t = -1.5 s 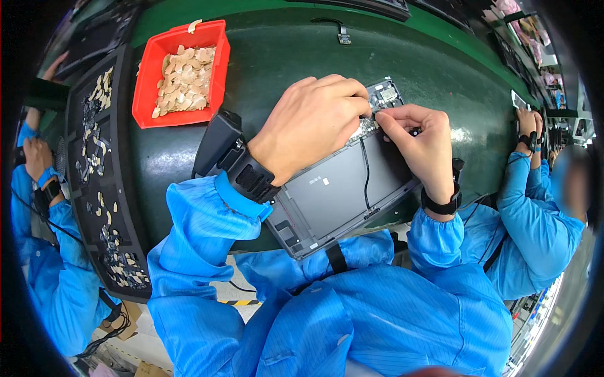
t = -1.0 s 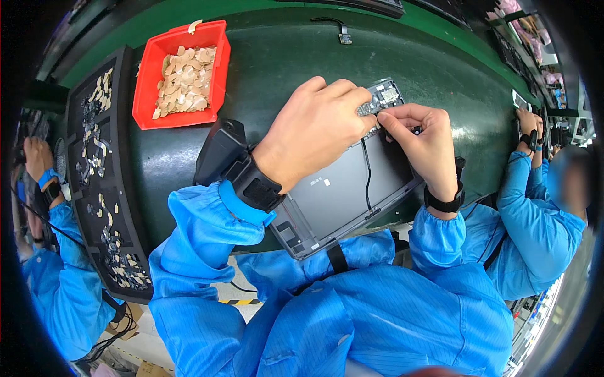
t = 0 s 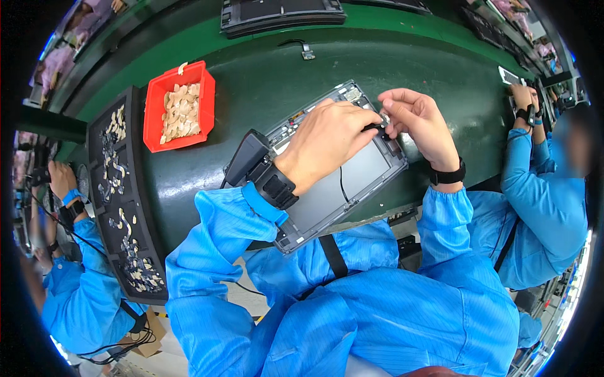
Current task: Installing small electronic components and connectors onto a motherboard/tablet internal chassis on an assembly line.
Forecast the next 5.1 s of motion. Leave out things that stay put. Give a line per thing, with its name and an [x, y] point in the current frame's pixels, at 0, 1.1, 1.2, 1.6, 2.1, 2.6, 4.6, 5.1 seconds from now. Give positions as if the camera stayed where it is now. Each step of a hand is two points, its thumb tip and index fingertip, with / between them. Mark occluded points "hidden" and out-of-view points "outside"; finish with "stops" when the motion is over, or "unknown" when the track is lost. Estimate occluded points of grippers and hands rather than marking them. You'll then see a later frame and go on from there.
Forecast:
open gray tablet chassis: [330, 170] [338, 165] [338, 165] [338, 165] [312, 153] [328, 140] outside outside
open gray tablet chassis: hidden hidden hidden hidden outside outside outside [347, 149]
left hand: [371, 137]/[373, 124] [369, 135]/[370, 128] [370, 134]/[371, 127] [371, 138]/[372, 130] [377, 190]/[366, 135] [394, 187]/[392, 143] [381, 159]/[381, 156] [140, 237]/[133, 231]
right hand: [386, 104]/[378, 102] [396, 108]/[390, 100] [396, 107]/[390, 100] [397, 109]/[391, 102] [386, 127]/[387, 116] [406, 116]/[403, 109] outside [424, 97]/[418, 79]

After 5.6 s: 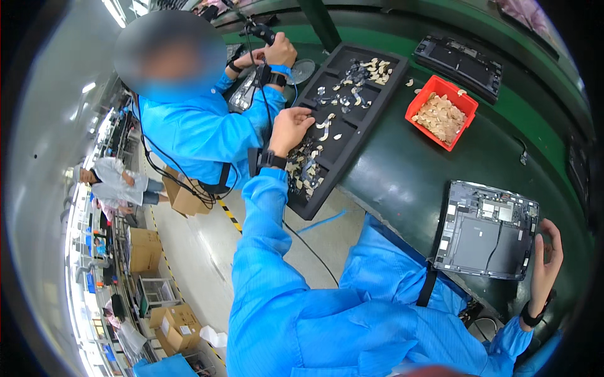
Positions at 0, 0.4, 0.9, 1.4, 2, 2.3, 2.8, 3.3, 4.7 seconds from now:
small black flex cable with connector board: [406, 124] [482, 137] [478, 132] [482, 128] [490, 132] [487, 138] [485, 131] [480, 142] [533, 155]
left hand: [311, 120]/[308, 112] [470, 142]/[473, 131] [483, 121]/[484, 109] [490, 133]/[490, 110] [493, 128]/[496, 122] [488, 129]/[488, 127] [479, 120]/[479, 111] [480, 139]/[488, 132] [500, 189]/[505, 178]
right hand: [541, 237]/[548, 219] [496, 151]/[493, 128] [494, 140]/[492, 124] [500, 136]/[495, 125] [500, 140]/[495, 128] [503, 141]/[496, 128] [491, 141]/[485, 125] [489, 147]/[484, 137] [548, 161]/[542, 144]

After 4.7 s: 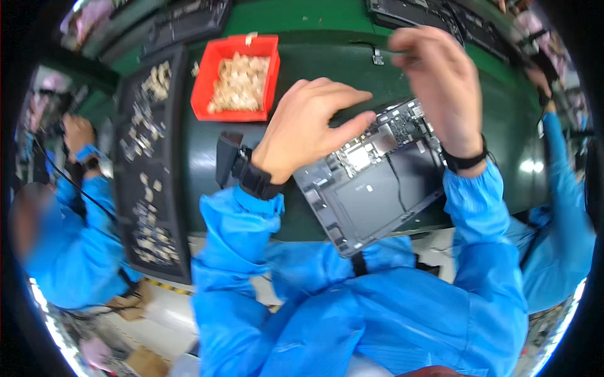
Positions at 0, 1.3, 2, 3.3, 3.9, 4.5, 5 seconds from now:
open gray tablet chassis: [376, 177] [376, 177] [376, 177] [387, 190] [392, 184] [394, 180] [394, 180]
small black flex cable with connector board: [394, 53] [424, 131] [422, 134] [442, 141] [442, 138] [438, 145] [439, 147]
left hand: [367, 116]/[368, 98] [389, 133]/[398, 128] [389, 136]/[397, 128] [398, 141]/[396, 140] [433, 141]/[437, 130] [432, 149]/[433, 137] [431, 148]/[431, 136]
right hand: [424, 48]/[403, 30] [426, 129]/[427, 126] [425, 132]/[427, 133] [449, 132]/[446, 126] [456, 126]/[448, 109] [461, 123]/[455, 110] [462, 123]/[456, 109]

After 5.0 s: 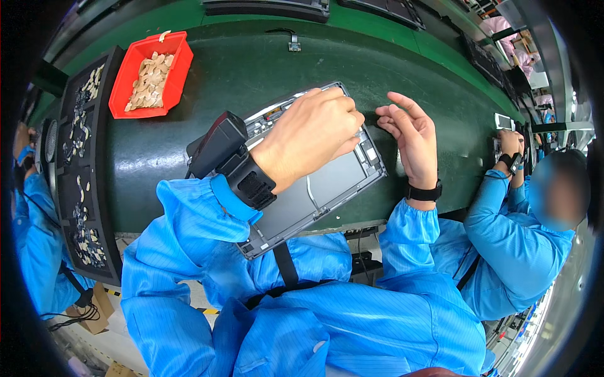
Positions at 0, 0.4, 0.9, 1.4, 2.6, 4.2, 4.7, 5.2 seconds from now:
left hand: [350, 136]/[352, 122] [351, 135]/[351, 119] [355, 138]/[355, 129] [355, 142]/[357, 135] [347, 139]/[347, 130] [338, 145]/[353, 136] [340, 145]/[353, 135] [343, 149]/[353, 140]
right hand: [392, 108]/[386, 95] [390, 107]/[384, 96] [390, 109]/[383, 100] [386, 112]/[381, 100] [388, 108]/[390, 100] [390, 114]/[392, 105] [389, 113]/[391, 104] [383, 116]/[383, 107]

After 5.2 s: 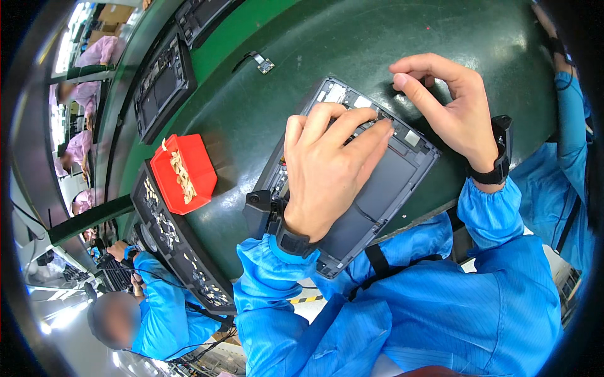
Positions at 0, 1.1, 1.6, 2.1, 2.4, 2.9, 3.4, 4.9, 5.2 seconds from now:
open gray tablet chassis: [357, 175] [335, 161] [333, 143] outside outside outside stops
open gray tablet chassis: [206, 17] [206, 17] [206, 17] [206, 17] [206, 17] [206, 17] [157, 30] [302, 162] [303, 171]
small black flex cable with connector board: hidden hidden hidden hidden hidden hidden hidden [163, 205] [169, 189]
left hand: [378, 140]/[381, 128] [416, 201]/[383, 136] [424, 199]/[417, 144] [381, 154]/[380, 125] [383, 156]/[383, 134] [384, 152]/[383, 133] [393, 145]/[393, 132] [167, 209]/[168, 210] [135, 232]/[139, 231]
right hand: [399, 80]/[394, 68] [400, 112]/[397, 91] [423, 68]/[411, 55] unknown

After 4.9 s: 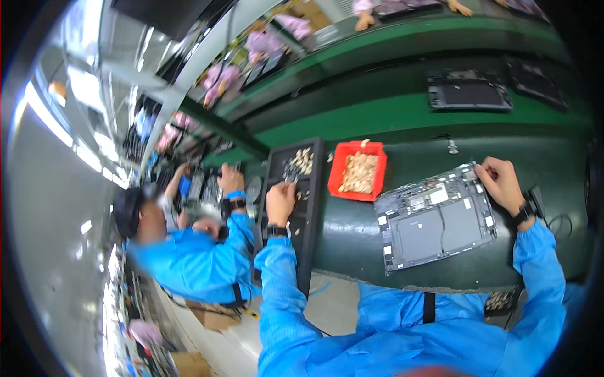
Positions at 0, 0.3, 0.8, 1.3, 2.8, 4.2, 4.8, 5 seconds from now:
small black flex cable with connector board: [292, 179] [323, 172] [411, 153] [418, 151] [421, 151] [422, 153] [423, 157] [422, 160]
left hand: [294, 184]/[291, 185] [261, 174]/[261, 177] [419, 169]/[419, 161] [425, 173]/[422, 169] [413, 158]/[409, 145] [415, 163]/[409, 147] [416, 167]/[415, 151] [413, 169]/[414, 157]
right hand: [478, 167]/[485, 176] [479, 166]/[482, 169] [417, 148]/[410, 148] [427, 148]/[420, 148] [428, 161]/[419, 148] [431, 159]/[424, 152] [432, 161]/[421, 154] [431, 163]/[421, 158]

